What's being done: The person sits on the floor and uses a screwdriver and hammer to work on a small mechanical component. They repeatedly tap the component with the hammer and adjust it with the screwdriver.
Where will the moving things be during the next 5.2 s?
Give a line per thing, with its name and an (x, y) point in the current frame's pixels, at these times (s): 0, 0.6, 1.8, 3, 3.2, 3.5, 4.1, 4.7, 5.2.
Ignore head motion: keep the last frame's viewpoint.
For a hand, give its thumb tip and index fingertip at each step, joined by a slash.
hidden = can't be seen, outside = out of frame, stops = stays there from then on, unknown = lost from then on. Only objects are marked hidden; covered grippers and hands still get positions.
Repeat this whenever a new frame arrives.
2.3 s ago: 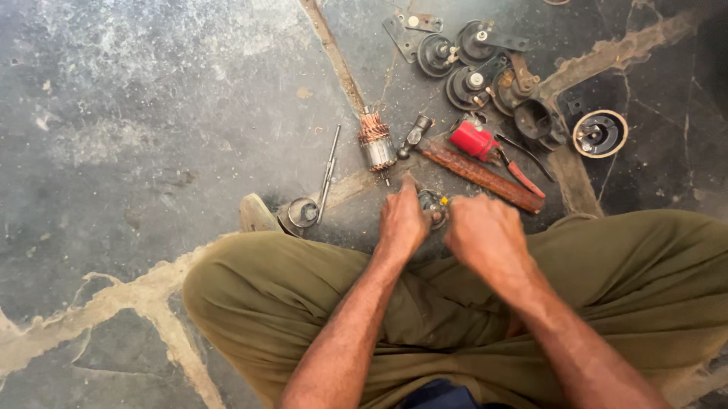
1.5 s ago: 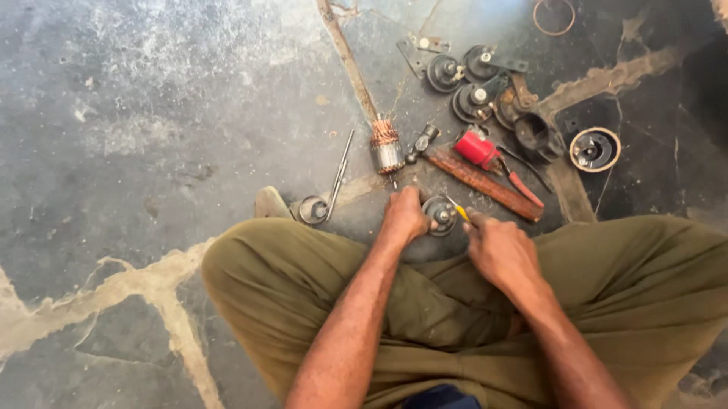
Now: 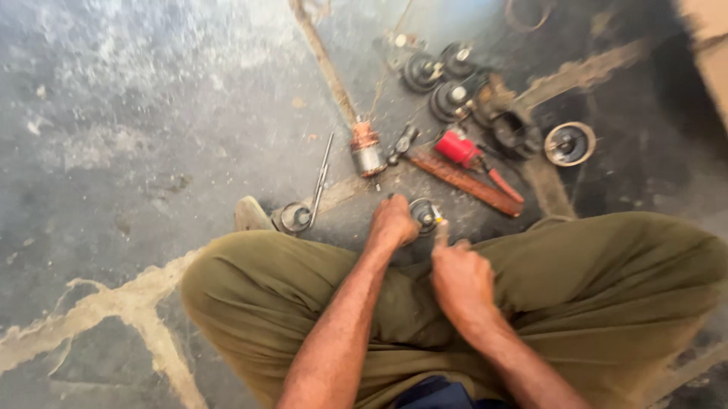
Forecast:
small round metal horn component: (423, 216) (424, 214) (414, 197) (420, 182) (419, 182) (414, 179) (412, 180) (410, 182) (415, 177)
yellow and black screwdriver: (439, 222) (448, 218) (437, 199) (433, 209) stops
ball-peen hammer with wooden handle: (457, 178) (457, 178) (457, 178) (461, 160) (443, 165) (456, 162) (479, 168) (483, 161) (475, 167)
left hand: (417, 226)/(402, 209) (416, 227)/(403, 217) (413, 209)/(395, 198) (427, 194)/(406, 165) (429, 188)/(414, 155) (429, 191)/(414, 159) (410, 179)/(401, 155) (413, 181)/(400, 152) (421, 180)/(403, 154)
right hand: (451, 260)/(449, 223) (453, 236)/(452, 219) (444, 225)/(443, 201) (468, 180)/(465, 152) (457, 178)/(456, 159) (456, 173)/(469, 143) (486, 190)/(474, 147) (487, 185)/(476, 140) (485, 188)/(472, 148)

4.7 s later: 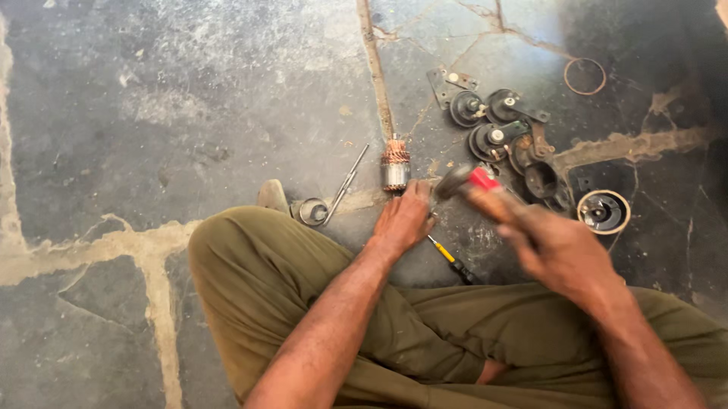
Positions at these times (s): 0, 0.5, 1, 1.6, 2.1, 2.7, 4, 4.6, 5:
small round metal horn component: (430, 220) (436, 217) (436, 208) (424, 205) (412, 210) (442, 194) (403, 163) (410, 170) (422, 194)
ball-peen hammer with wooden handle: (500, 210) (496, 218) (513, 209) (494, 228) (497, 237) stops
pliers with red grip: (520, 212) (520, 212) (520, 212) (520, 212) (520, 212) (523, 211) (434, 229) (434, 228) (429, 257)
left hand: (433, 221)/(427, 190) (441, 221)/(429, 193) (437, 225)/(431, 192) (437, 227)/(421, 202) (421, 237)/(423, 199) (444, 207)/(461, 172) (399, 125)/(425, 138) (418, 144)/(437, 155) (430, 206)/(439, 195)
right hand: (498, 231)/(494, 184) (498, 237)/(492, 194) (508, 232)/(508, 188) (488, 237)/(494, 209) (454, 259)/(456, 249) (509, 234)/(535, 221) (435, 257)/(424, 251) (436, 259)/(419, 262) (439, 281)/(433, 305)

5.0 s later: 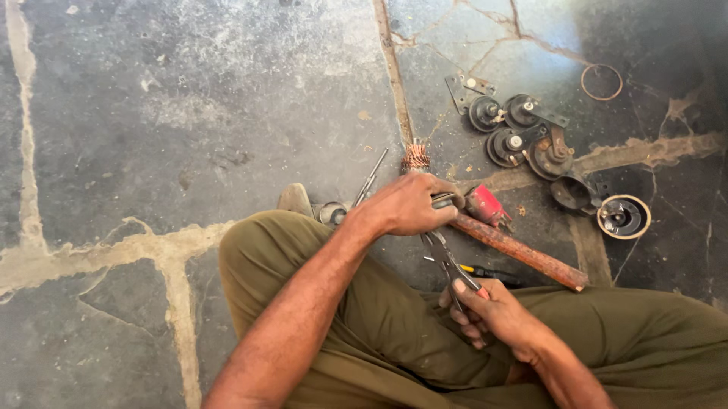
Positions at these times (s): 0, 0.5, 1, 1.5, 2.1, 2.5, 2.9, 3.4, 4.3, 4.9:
small round metal horn component: (441, 200) (434, 176) (438, 178) (436, 193) (433, 220) (420, 235) (424, 241) (439, 254) (439, 260) (455, 267)
yellow and black screwdriver: (472, 269) (472, 269) (472, 269) (472, 269) (472, 269) (500, 265) (592, 210) (562, 238) (489, 217) (476, 240)
pliers with red grip: (448, 264) (453, 244) (459, 244) (460, 261) (541, 195) (537, 207) stops
left hand: (449, 212)/(459, 201) (428, 137)/(447, 159) (456, 160)/(459, 174) (464, 183)/(450, 188) (446, 222)/(438, 224) (430, 239)/(399, 230) (418, 248)/(408, 225) (445, 272)/(419, 228) (439, 268)/(423, 233) (442, 265)/(430, 245)
right hand: (458, 288)/(452, 312) (458, 276)/(440, 265) (462, 275)/(443, 274) (463, 289)/(459, 301) (527, 221)/(553, 209) (476, 270)/(474, 263) (509, 231)/(508, 222) (496, 260)/(496, 239) (484, 264)/(474, 247) (472, 286)/(476, 286)

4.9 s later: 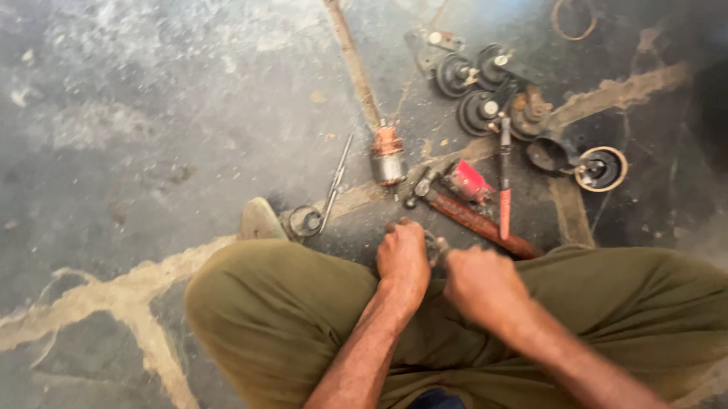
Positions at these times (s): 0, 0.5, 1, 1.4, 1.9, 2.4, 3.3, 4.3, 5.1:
yellow and black screwdriver: (454, 263) (450, 277) (465, 260) (456, 248) (469, 261) (481, 274) (471, 252) (463, 251) (508, 278)
left hand: (419, 248)/(404, 228) (420, 245)/(416, 239) (430, 260)/(418, 243) (424, 253)/(419, 245) (417, 246)/(418, 243) (433, 256)/(423, 234) (424, 244)/(424, 240) (423, 249)/(424, 240) (436, 253)/(432, 214)
right hand: (455, 273)/(458, 271) (447, 302)/(444, 260) (464, 264)/(461, 245) (462, 261)/(455, 244) (463, 268)/(456, 256) (473, 269)/(471, 251) (480, 258)/(473, 243) (477, 284)/(467, 250) (504, 286)/(501, 260)

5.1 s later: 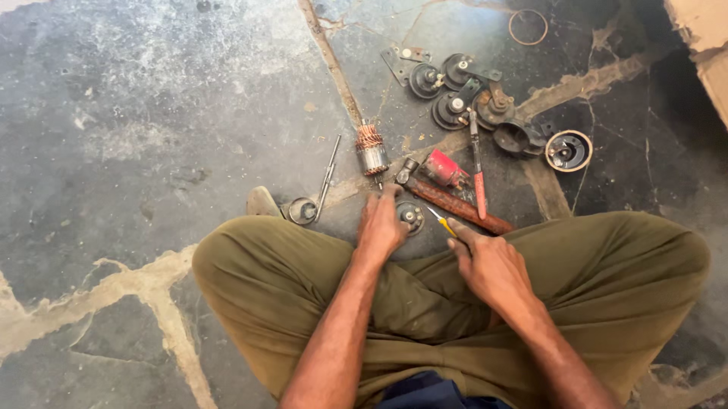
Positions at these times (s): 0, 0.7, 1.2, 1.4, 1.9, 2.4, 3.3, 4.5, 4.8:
small round metal horn component: (408, 217) (412, 230) (417, 238) (417, 238) (429, 244) (413, 221) (426, 235) (421, 225) (420, 227)
yellow and black screwdriver: (447, 226) (426, 222) (432, 225) (431, 225) (421, 233) (433, 217) (423, 225) (433, 217) (440, 220)
left hand: (403, 227)/(397, 193) (418, 233)/(409, 218) (419, 243)/(400, 225) (419, 241)/(401, 225) (426, 239)/(413, 237) (416, 227)/(398, 215) (417, 225)/(408, 217) (420, 229)/(409, 202) (421, 234)/(409, 207)
right hand: (454, 242)/(453, 222) (437, 237)/(431, 225) (441, 230)/(443, 226) (439, 230)/(445, 224) (439, 259)/(434, 222) (441, 234)/(439, 218) (433, 255)/(428, 220) (443, 229)/(437, 219) (446, 256)/(436, 223)

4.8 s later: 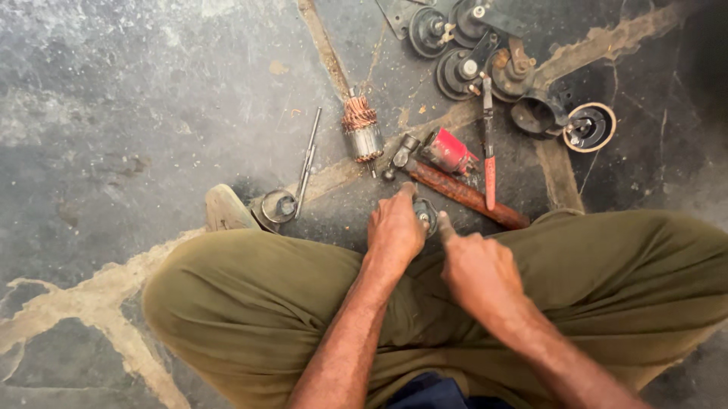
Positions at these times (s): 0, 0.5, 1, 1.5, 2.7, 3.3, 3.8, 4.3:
small round metal horn component: (424, 217) (432, 219) (432, 222) (428, 217) (438, 225) (437, 220) stops
yellow and black screwdriver: (453, 214) (467, 223) (451, 220) hidden (449, 228) (463, 225) (459, 221) (455, 218)
left hand: (426, 225)/(412, 191) (432, 223)/(414, 191) (433, 227)/(409, 192) (426, 220)/(406, 189) (438, 229)/(407, 192) (439, 229)/(417, 206) (425, 219)/(412, 196) (433, 217)/(405, 181)
right hand: (456, 255)/(445, 214) (473, 243)/(469, 220) (463, 237)/(456, 220) (459, 259)/(453, 218) (471, 265)/(462, 227) (472, 245)/(469, 229) (467, 231)/(461, 227) (464, 230)/(463, 204)

